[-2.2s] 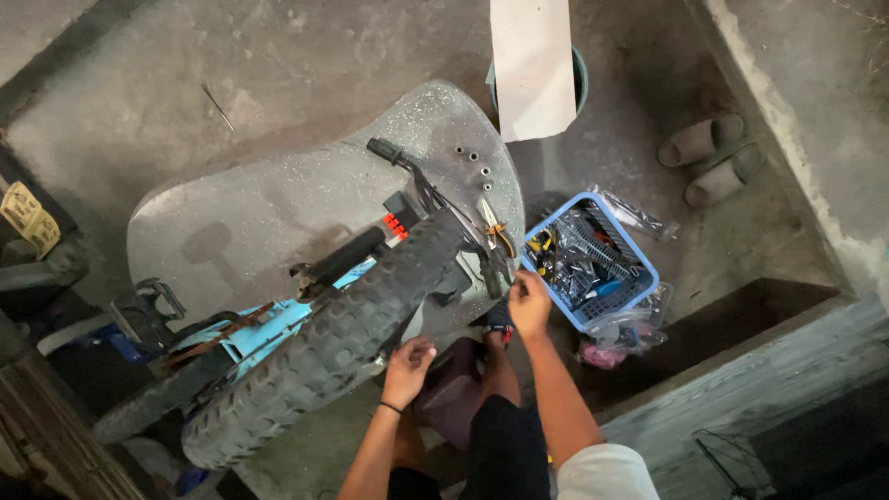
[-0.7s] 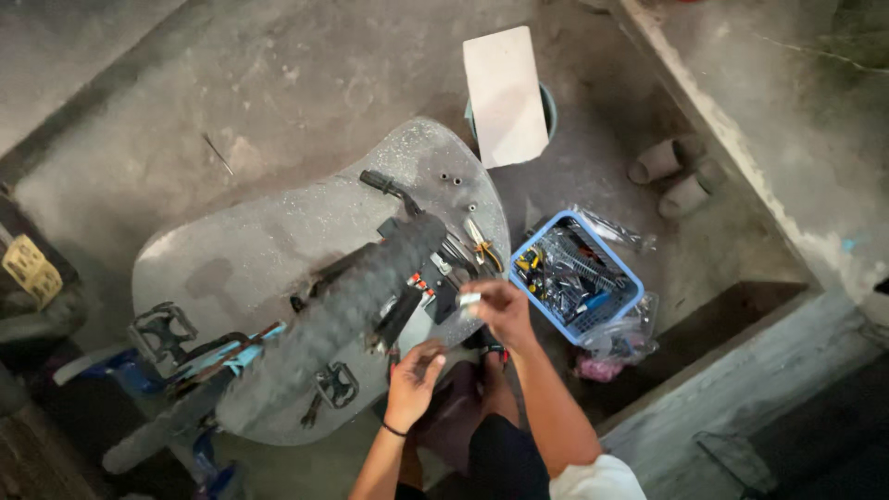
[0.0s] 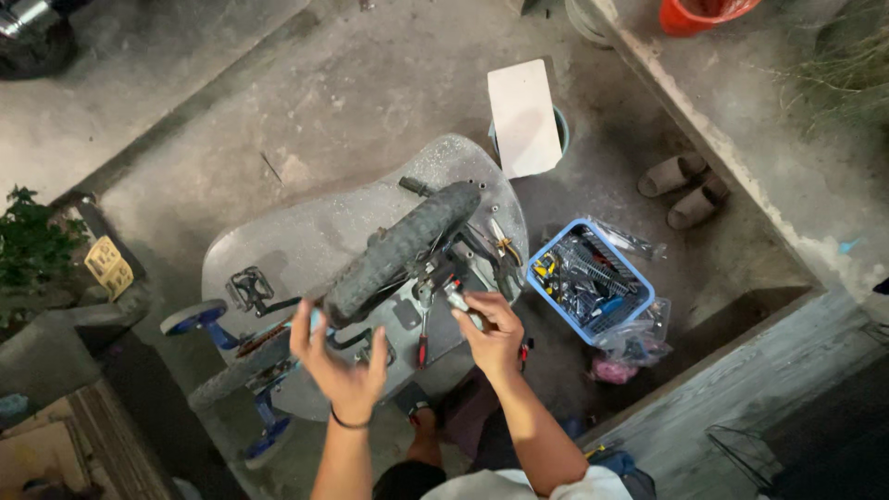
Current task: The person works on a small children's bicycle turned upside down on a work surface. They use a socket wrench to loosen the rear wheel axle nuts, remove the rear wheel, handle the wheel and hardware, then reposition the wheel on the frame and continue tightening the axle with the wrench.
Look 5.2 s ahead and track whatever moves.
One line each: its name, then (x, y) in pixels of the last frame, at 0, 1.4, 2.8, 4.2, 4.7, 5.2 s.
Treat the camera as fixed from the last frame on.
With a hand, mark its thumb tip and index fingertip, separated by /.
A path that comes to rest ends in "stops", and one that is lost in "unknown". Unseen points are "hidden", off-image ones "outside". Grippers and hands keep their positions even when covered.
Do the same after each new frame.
ratchet wrench with red and black handle: (424, 328) (424, 328) (415, 339) (445, 407) (478, 396) (522, 366)
large chrome socket: (456, 299) (442, 289) stops
small chrome socket: hidden hidden hidden (422, 415) (416, 376) (426, 314)
left hand: (378, 328)/(324, 316) (372, 309)/(341, 273) (318, 472)/(308, 460) (413, 405)/(425, 402) (403, 368)/(420, 367) (435, 315)/(432, 302)
right hand: (456, 314)/(465, 301) (439, 299)/(452, 289) (403, 299)/(418, 289) (444, 421)/(439, 403) (469, 408)/(466, 395) (536, 385)/(531, 367)

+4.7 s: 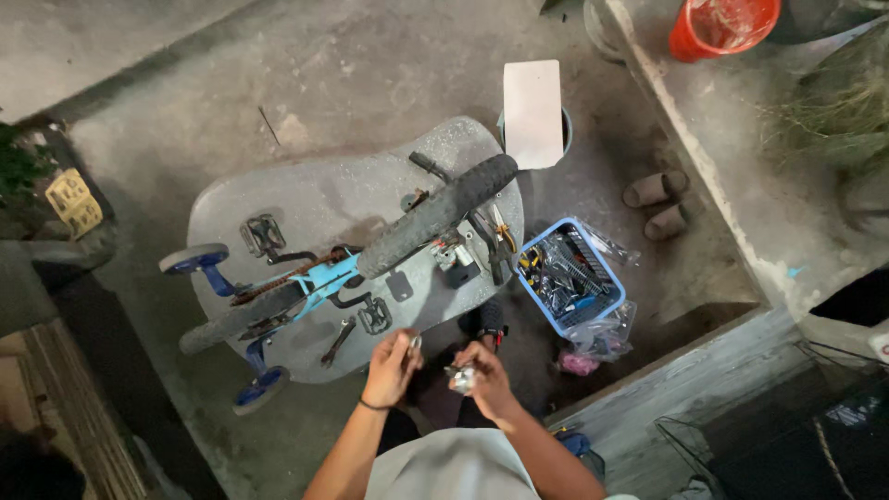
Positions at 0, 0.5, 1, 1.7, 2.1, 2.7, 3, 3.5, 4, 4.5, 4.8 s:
ratchet wrench with red and black handle: (472, 367) (511, 346) (521, 344) (526, 258) (522, 242) (519, 241) (510, 245) (532, 239) (518, 231) (500, 242) (505, 238)
small chrome socket: (415, 343) (421, 289) (431, 310) hidden hidden hidden hidden hidden hidden hidden hidden
left hand: (404, 333)/(419, 335) (430, 290)/(428, 277) (443, 320)/(426, 294) (448, 266)/(458, 266) (445, 261)/(463, 259) (455, 257)/(470, 260) (457, 256)/(472, 258) (458, 257)/(473, 260) (451, 266)/(462, 263) (419, 248)/(381, 210) (407, 254)/(383, 227)
right hand: (464, 376)/(461, 365) (522, 363)/(518, 347) (525, 357)/(525, 343) (493, 297)/(486, 280) (486, 284)/(481, 267) (483, 279)/(479, 262) (483, 276)/(479, 260) (483, 277)/(475, 264) (481, 272)/(458, 249) (481, 271)/(470, 243) (479, 272)/(471, 247)

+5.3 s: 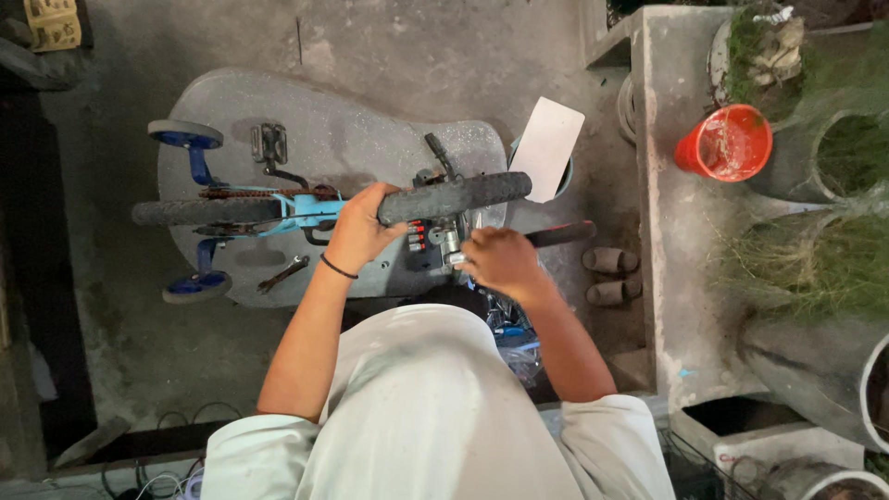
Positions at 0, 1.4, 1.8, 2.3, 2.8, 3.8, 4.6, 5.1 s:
ratchet wrench with red and black handle: (517, 244) (500, 253) (497, 254) (492, 256) (491, 258) (508, 265) (487, 263) (456, 276)
large chrome socket: (451, 242) (454, 246) (452, 248) (439, 250) (442, 247) (437, 252) (457, 263) (426, 270)
left hand: (404, 227)/(400, 193) (383, 250)/(350, 199) (364, 305)/(356, 288) (444, 263)/(437, 251) (440, 259)/(436, 250) (425, 263)/(440, 255) (461, 272)/(463, 277) (353, 297)/(350, 293)
right hand: (459, 268)/(471, 253) (459, 274)/(466, 245) (470, 271)/(464, 248) (460, 269)/(449, 252) (513, 265)/(521, 237) (515, 189)/(514, 172) (481, 286)/(492, 270) (437, 285)/(437, 277)

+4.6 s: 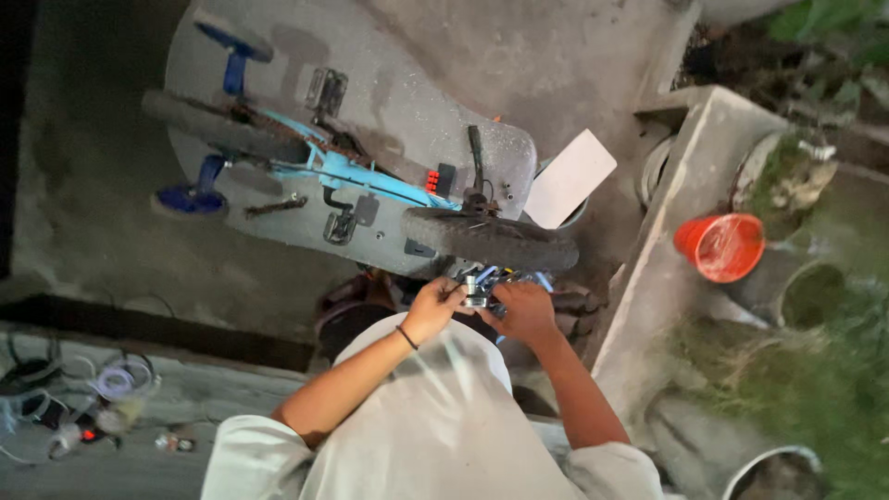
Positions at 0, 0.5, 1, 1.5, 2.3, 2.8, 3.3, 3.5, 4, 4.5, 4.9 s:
light blue children's bicycle: (368, 181) (368, 181) (368, 181) (368, 181) (368, 181) (366, 178) (369, 175) (373, 178) (381, 162) (361, 146) (412, 163)
ratchet wrench with red and black handle: (500, 297) (459, 289) (407, 242) (401, 238) (402, 248) stops
large chrome socket: (471, 285) (432, 271) (398, 225) (388, 225) stops
left hand: (466, 287)/(465, 291) (351, 268)/(348, 262) (301, 255)/(301, 248) (286, 217)/(289, 212) (289, 156)/(311, 162) (306, 154)/(316, 155) (339, 162)/(335, 154) (340, 162)/(337, 155) (342, 143)/(345, 136) (324, 103)/(325, 93) (370, 128)/(375, 123)
right hand: (482, 311)/(498, 301) (436, 287)/(437, 278) (396, 231)/(404, 231) (394, 231)/(398, 226) (498, 236)/(522, 212) (532, 284)/(569, 244) (530, 257)/(540, 244) (533, 251)/(545, 246) (560, 300)/(582, 293) (536, 310)/(561, 306) (592, 319)/(613, 317)

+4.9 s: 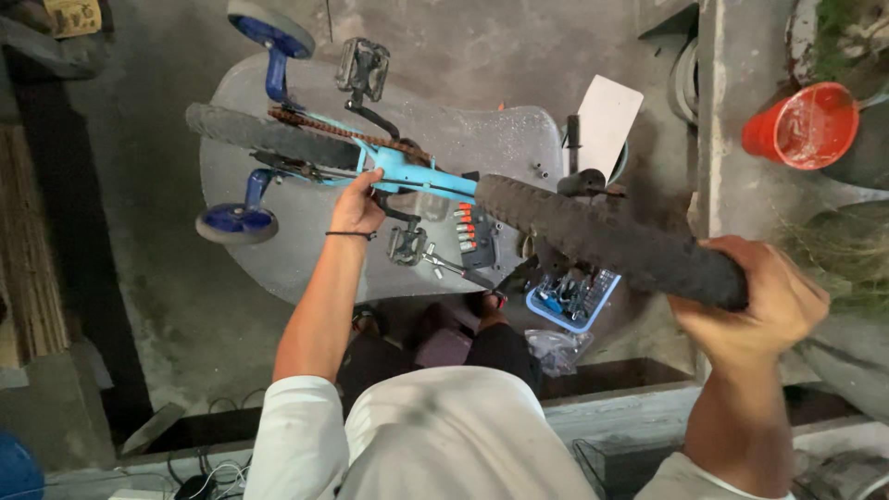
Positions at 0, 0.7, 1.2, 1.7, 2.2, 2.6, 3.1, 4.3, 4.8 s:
light blue children's bicycle: (431, 181) (311, 208) (284, 179) (288, 169) (276, 169) (269, 167) stops
left hand: (381, 166)/(384, 160) (257, 174)/(264, 165) (221, 137)/(219, 134) (225, 123)/(227, 126) (319, 286)/(292, 256) (309, 266)/(299, 256) (298, 262)/(287, 250) (292, 301)/(271, 285) (290, 342)/(274, 331)
right hand: (686, 263)/(711, 252) (415, 353)/(434, 327) (367, 334)/(377, 304) (375, 307)/(391, 280) (379, 304)/(389, 275) (389, 314)/(388, 271) (439, 309)/(435, 280) (481, 275)/(487, 259) (454, 264)/(458, 261)

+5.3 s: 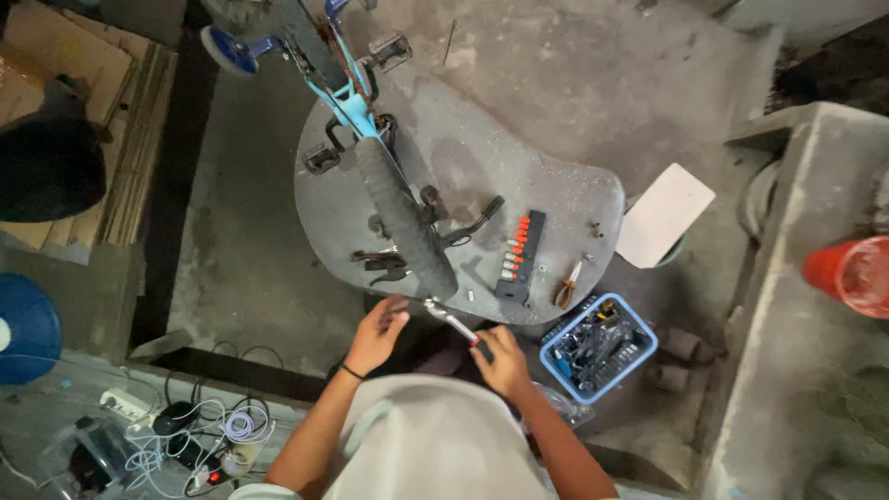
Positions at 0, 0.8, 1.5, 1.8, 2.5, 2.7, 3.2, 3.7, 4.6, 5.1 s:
ratchet wrench with red and black handle: (461, 329) (383, 308) (370, 311) (389, 304) (384, 296) (376, 304) (379, 273) (379, 261) (383, 272) (383, 265)
large chrome socket: (435, 300) (373, 239) (372, 241) (375, 241) (361, 242) (350, 243) (360, 246) (372, 243) stops
left hand: (403, 316)/(401, 297) (359, 236)/(367, 232) (355, 235)/(364, 237) (366, 245)/(367, 238) (367, 248)/(360, 237) (360, 247)/(353, 237) (369, 253)/(357, 240) (379, 253)/(364, 240) stops
right hand: (472, 351)/(478, 333) (387, 358)/(391, 313) (388, 384)/(381, 355) (417, 361)/(421, 346) (452, 223)/(450, 203) (427, 204)/(423, 196) (427, 202)/(430, 202) (433, 202)/(441, 206) stops

